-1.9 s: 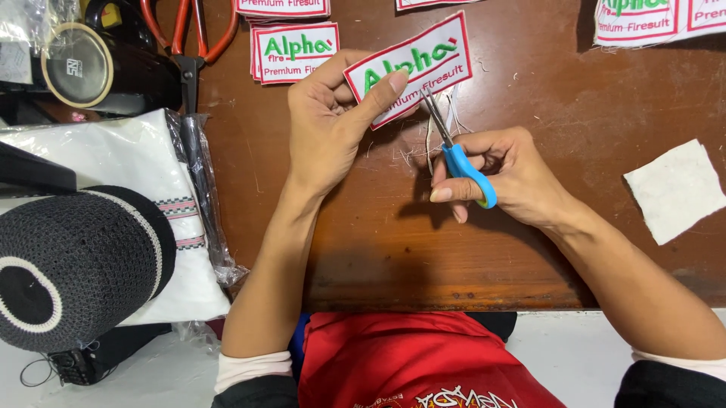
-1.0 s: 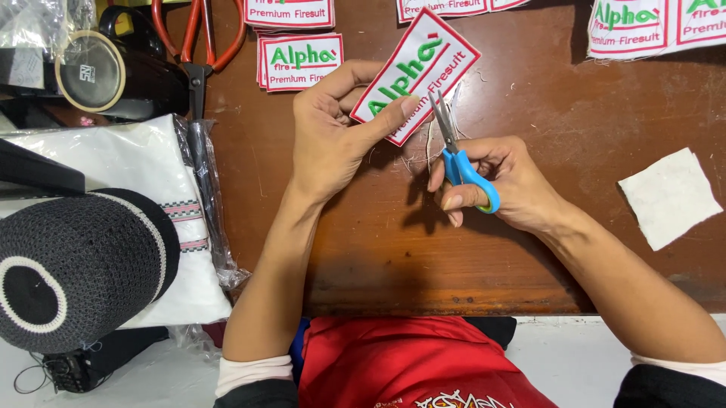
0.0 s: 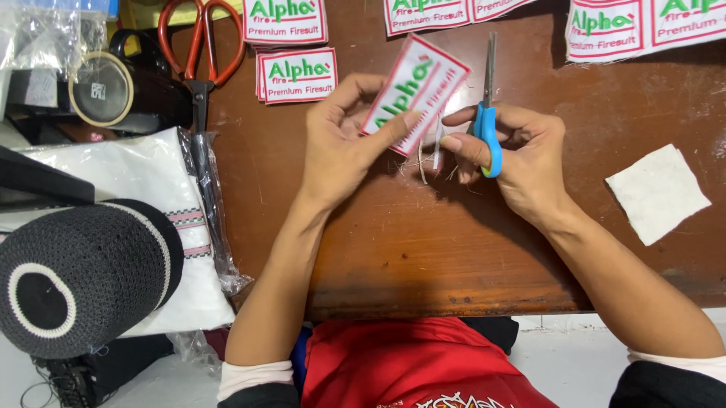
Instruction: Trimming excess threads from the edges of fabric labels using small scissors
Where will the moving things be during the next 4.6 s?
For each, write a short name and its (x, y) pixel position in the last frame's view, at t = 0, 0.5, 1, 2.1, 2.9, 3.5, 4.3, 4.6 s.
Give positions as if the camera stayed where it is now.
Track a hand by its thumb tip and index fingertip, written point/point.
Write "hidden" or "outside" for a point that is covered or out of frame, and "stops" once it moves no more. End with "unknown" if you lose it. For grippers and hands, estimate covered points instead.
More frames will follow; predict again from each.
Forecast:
embroidered Alpha fabric label: (415, 94) (455, 111) (444, 125) (425, 107) (445, 126) (444, 127) (439, 131) (436, 130)
small blue-handled scissors: (485, 112) (502, 111) (489, 127) (462, 158) (503, 128) (486, 140) stops
left hand: (414, 123)/(400, 94) (452, 131)/(454, 113) (450, 133)/(448, 130) (412, 110)/(409, 102) (437, 134)/(428, 112) (436, 125)/(434, 113) (431, 132)/(428, 124) (428, 131)/(425, 123)
right hand: (445, 142)/(451, 130) (465, 129)/(472, 134) (454, 138)/(464, 136) (438, 201)/(442, 189) (467, 142)/(476, 123) (458, 148)/(467, 137) (451, 152)/(460, 140) (451, 152)/(461, 138)

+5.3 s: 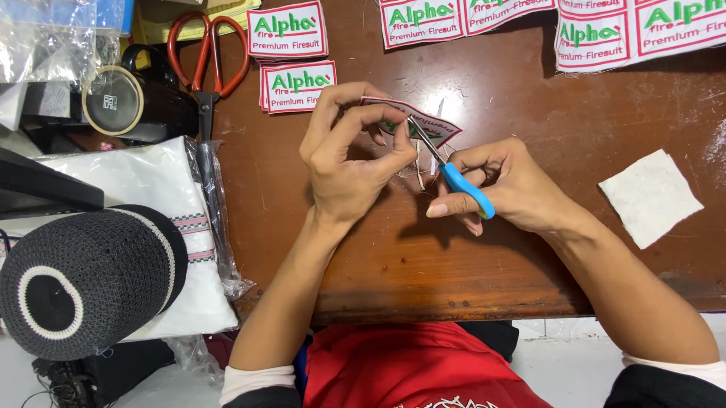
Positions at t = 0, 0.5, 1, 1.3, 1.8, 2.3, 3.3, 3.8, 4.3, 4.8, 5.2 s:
embroidered Alpha fabric label: (412, 120) (411, 120) (408, 120) (406, 119) (407, 116) (407, 117) (413, 121) (437, 138) (440, 139) (437, 137) (410, 121)
small blue-handled scissors: (448, 170) (450, 167) (452, 166) (450, 167) (451, 171) (452, 169) (453, 166) (501, 127) (486, 143) (485, 140) (482, 153)
left hand: (400, 121)/(397, 117) (399, 121)/(400, 122) (395, 122)/(402, 126) (394, 119)/(403, 125) (395, 115)/(395, 113) (396, 118)/(394, 110) (400, 121)/(398, 113) (425, 133)/(419, 121) (433, 139)/(433, 136) (430, 140)/(428, 136) (402, 123)/(400, 117)
right hand: (434, 216)/(441, 206) (438, 213)/(445, 204) (441, 213)/(447, 204) (440, 212)/(449, 204) (440, 219)/(453, 210) (437, 220)/(453, 210) (440, 214)/(454, 206) (458, 153)/(465, 128) (451, 154)/(455, 143) (451, 155)/(455, 143) (451, 205)/(467, 177)

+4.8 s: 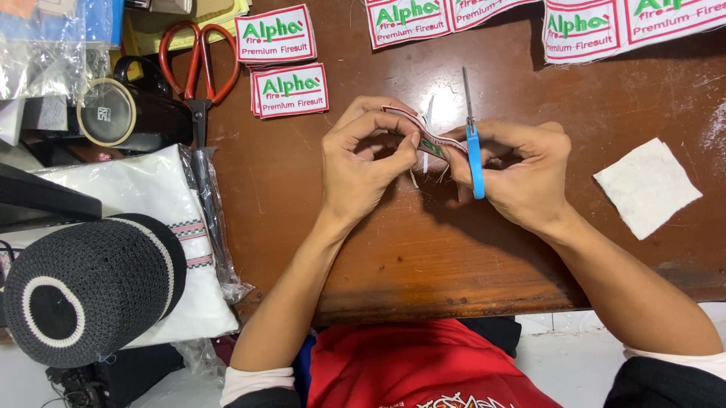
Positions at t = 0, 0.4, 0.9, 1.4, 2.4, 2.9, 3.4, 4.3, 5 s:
embroidered Alpha fabric label: (424, 134) (396, 119) (392, 116) (395, 116) (387, 111) (442, 111) (435, 124) (406, 122) (421, 122)
small blue-handled scissors: (472, 135) (468, 148) (436, 166) (439, 164) (453, 150) (509, 87) (504, 90) (501, 86) (429, 140)
left hand: (418, 137)/(415, 134) (388, 122)/(386, 115) (385, 122)/(381, 116) (388, 122)/(383, 118) (377, 115)/(375, 109) (412, 135)/(410, 132) (410, 143)/(383, 88) (399, 120)/(388, 78) (424, 130)/(425, 129)
right hand: (438, 151)/(442, 140) (440, 202)/(455, 173) (424, 214)/(436, 204) (426, 212)/(437, 201) (431, 197)/(443, 183) (469, 110)/(482, 106) (465, 117)/(479, 122) (454, 123)/(495, 96) (434, 164)/(453, 155)

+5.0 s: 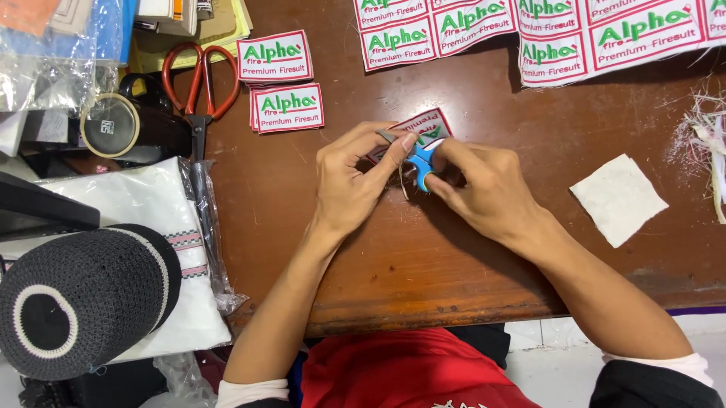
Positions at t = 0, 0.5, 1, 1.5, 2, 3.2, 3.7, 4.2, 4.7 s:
embroidered Alpha fabric label: (411, 136) (383, 121) (378, 127) (387, 125) (403, 113) (448, 135) stops
small blue-handled scissors: (417, 154) (440, 139) (413, 177) (414, 171) (435, 137) (503, 105) stops
left hand: (414, 144)/(414, 143) (380, 128)/(354, 91) (379, 131)/(358, 92) (367, 128)/(362, 111) (366, 125)/(369, 112) (416, 148)/(413, 143) (405, 151)/(405, 140) (414, 153)/(411, 146) (411, 156)/(405, 144)
right hand: (423, 176)/(440, 167) (429, 186)/(426, 163) (417, 225)/(401, 202) (401, 215)/(396, 178) (413, 171)/(419, 132) (451, 134)/(482, 111) stops

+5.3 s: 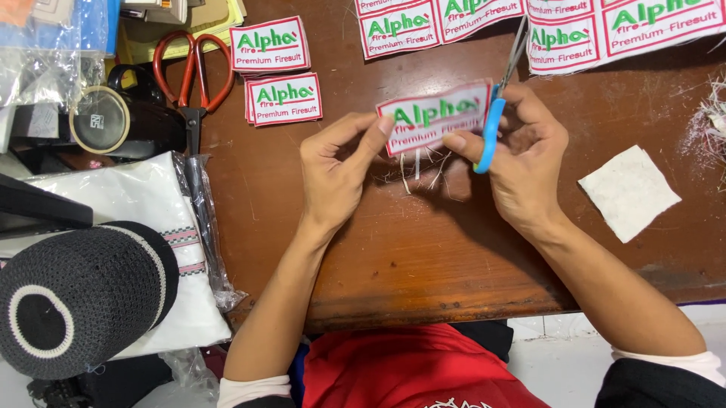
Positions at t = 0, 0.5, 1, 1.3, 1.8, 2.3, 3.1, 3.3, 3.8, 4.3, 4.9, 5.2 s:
embroidered Alpha fabric label: (434, 118) (402, 90) (414, 100) (415, 100) (411, 104) (412, 107) (415, 108) (415, 107) (418, 109) (416, 106) (421, 128) (409, 140)
small blue-handled scissors: (498, 99) (419, 173) (419, 170) (421, 170) (419, 169) (422, 168) (428, 157) (420, 169) (421, 165) (462, 128) (485, 100) (472, 112)
left hand: (388, 127)/(396, 124) (355, 117)/(360, 106) (366, 122)/(369, 110) (368, 113)/(371, 111) (371, 113)/(374, 111) (371, 109)/(373, 108) (369, 109)/(373, 108) (368, 110)/(373, 110) (368, 110)/(377, 115) (368, 107)/(377, 112) (393, 134)/(388, 129) (393, 122)/(395, 111)
right hand: (449, 137)/(481, 106) (409, 220)/(410, 194) (412, 219)/(411, 196) (412, 219)/(409, 195) (409, 218)/(406, 192) (412, 216)/(409, 189) (412, 200)/(411, 178) (413, 215)/(409, 189) (410, 212)/(409, 189) (423, 165)/(431, 138) (445, 133)/(461, 134) (427, 144)/(445, 144)

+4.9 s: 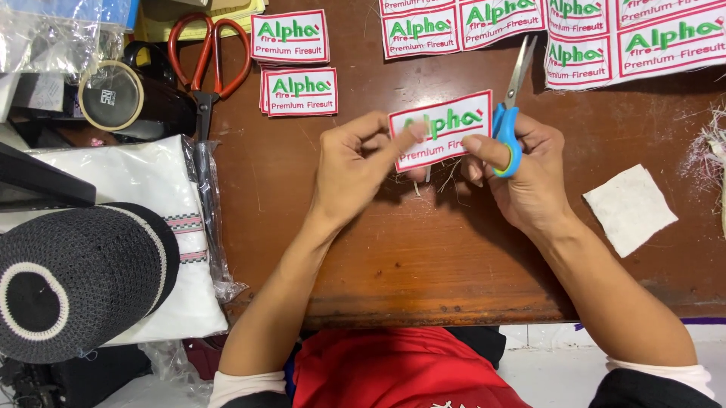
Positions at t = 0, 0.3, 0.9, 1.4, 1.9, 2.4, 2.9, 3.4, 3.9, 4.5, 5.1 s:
embroidered Alpha fabric label: (441, 131) (430, 143) (423, 103) (423, 104) (417, 89) (418, 91) (419, 92) (439, 108) (462, 127) (455, 121) (449, 121)
small blue-handled scissors: (506, 110) (494, 120) (433, 176) (434, 175) (432, 169) (438, 171) (431, 191) (491, 121) (487, 132) stops
left hand: (416, 135)/(410, 130) (417, 124)/(418, 113) (392, 103)/(396, 93) (395, 106)/(399, 97) (391, 106)/(396, 101) (393, 113)/(399, 116) (397, 112)/(403, 116) (420, 125)/(419, 106) (441, 149)/(451, 132) (442, 149)/(443, 141) (437, 145)/(436, 145)
right hand: (463, 139)/(478, 141) (447, 148)/(464, 149) (418, 223)/(426, 210) (419, 221)/(426, 209) (419, 216)/(418, 193) (432, 218)/(426, 200) (425, 241)/(425, 217) (449, 146)/(456, 135) (454, 152)/(460, 149) stops

